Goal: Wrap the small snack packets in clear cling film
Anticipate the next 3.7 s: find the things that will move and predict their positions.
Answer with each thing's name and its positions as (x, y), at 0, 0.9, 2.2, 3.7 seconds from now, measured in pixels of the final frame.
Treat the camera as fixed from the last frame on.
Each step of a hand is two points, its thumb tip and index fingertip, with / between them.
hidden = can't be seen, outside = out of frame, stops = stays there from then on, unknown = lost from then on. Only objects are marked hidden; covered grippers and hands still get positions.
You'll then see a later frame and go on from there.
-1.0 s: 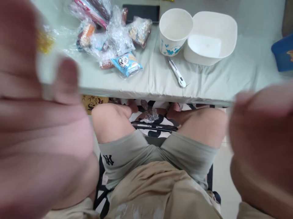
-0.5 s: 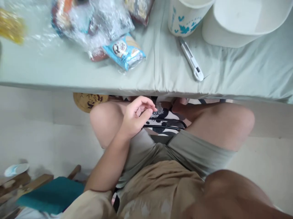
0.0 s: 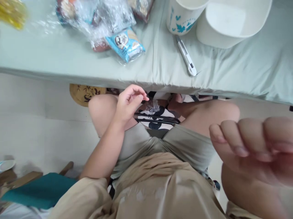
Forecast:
blue snack packet: (126, 46) (142, 38) (149, 34) (160, 37)
clear cling film sheet: (127, 47) (141, 42) (150, 36) (158, 36)
white utility knife: (186, 56) (186, 56) (185, 51) (196, 41)
left hand: (145, 95)/(144, 95) (130, 15)/(126, 34) (155, 41)/(132, 21) (142, 39)/(142, 32)

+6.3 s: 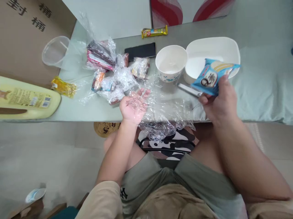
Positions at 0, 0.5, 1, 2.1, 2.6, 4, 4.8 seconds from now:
blue snack packet: (213, 76) (198, 62) stops
clear cling film sheet: (160, 113) (161, 110) (165, 114) (162, 103) (161, 109) (163, 101) (161, 105)
left hand: (133, 95)/(135, 99) (140, 98)/(143, 103) (130, 88)/(143, 92) (140, 107)/(139, 97) (128, 109)/(126, 108) (158, 100)/(161, 96) (154, 105)/(149, 91)
right hand: (222, 75)/(204, 81) (178, 104)/(185, 83) (181, 95)/(185, 84) (183, 104)/(182, 92) (201, 100)/(202, 105) (173, 101)/(172, 85) (173, 103)/(181, 82)

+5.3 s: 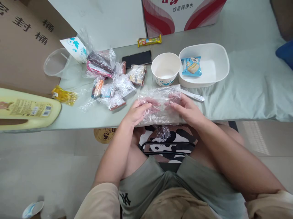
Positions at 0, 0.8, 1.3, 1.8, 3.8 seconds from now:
left hand: (155, 104)/(157, 103) (151, 105)/(144, 104) (153, 104)/(151, 102) (157, 105)/(162, 100) (154, 107)/(153, 111)
right hand: (169, 104)/(169, 101) (173, 103)/(175, 99) (170, 106)/(175, 108) (164, 110)/(164, 107) (163, 75)/(165, 76)

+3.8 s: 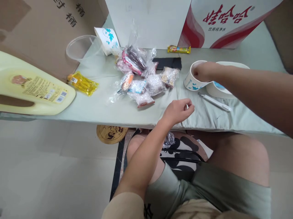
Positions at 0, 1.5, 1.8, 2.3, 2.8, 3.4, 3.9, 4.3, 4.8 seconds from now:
white utility knife: (216, 102) (216, 102) (216, 102) (210, 100) (206, 103) (217, 98) (235, 98) stops
yellow and brown snack packet: (170, 77) (203, 93) (194, 103) (192, 92) (188, 92) (190, 99) (189, 102) (194, 105) (196, 104)
clear cling film sheet: (170, 75) (204, 92) (195, 102) (194, 92) (190, 92) (190, 98) (190, 100) (194, 103) (194, 102)
left hand: (193, 107)/(190, 111) (185, 90)/(192, 97) (204, 105)/(196, 95) (200, 99)/(185, 85) (195, 100)/(180, 81) (193, 105)/(187, 86) (189, 101)/(186, 97) (197, 108)/(195, 101) (192, 98)/(188, 101)
right hand: (194, 80)/(194, 81) (208, 102)/(208, 84) (203, 116)/(193, 108) (217, 104)/(213, 101) (207, 107)/(197, 106) (220, 102)/(214, 99) (201, 111)/(200, 99) stops

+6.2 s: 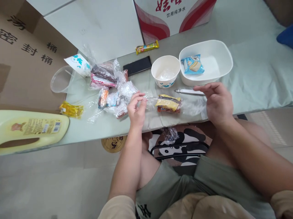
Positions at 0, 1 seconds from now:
yellow and brown snack packet: (168, 103) (174, 102)
clear cling film sheet: (176, 105) (170, 105)
right hand: (203, 95)/(198, 90) (202, 111)/(196, 114)

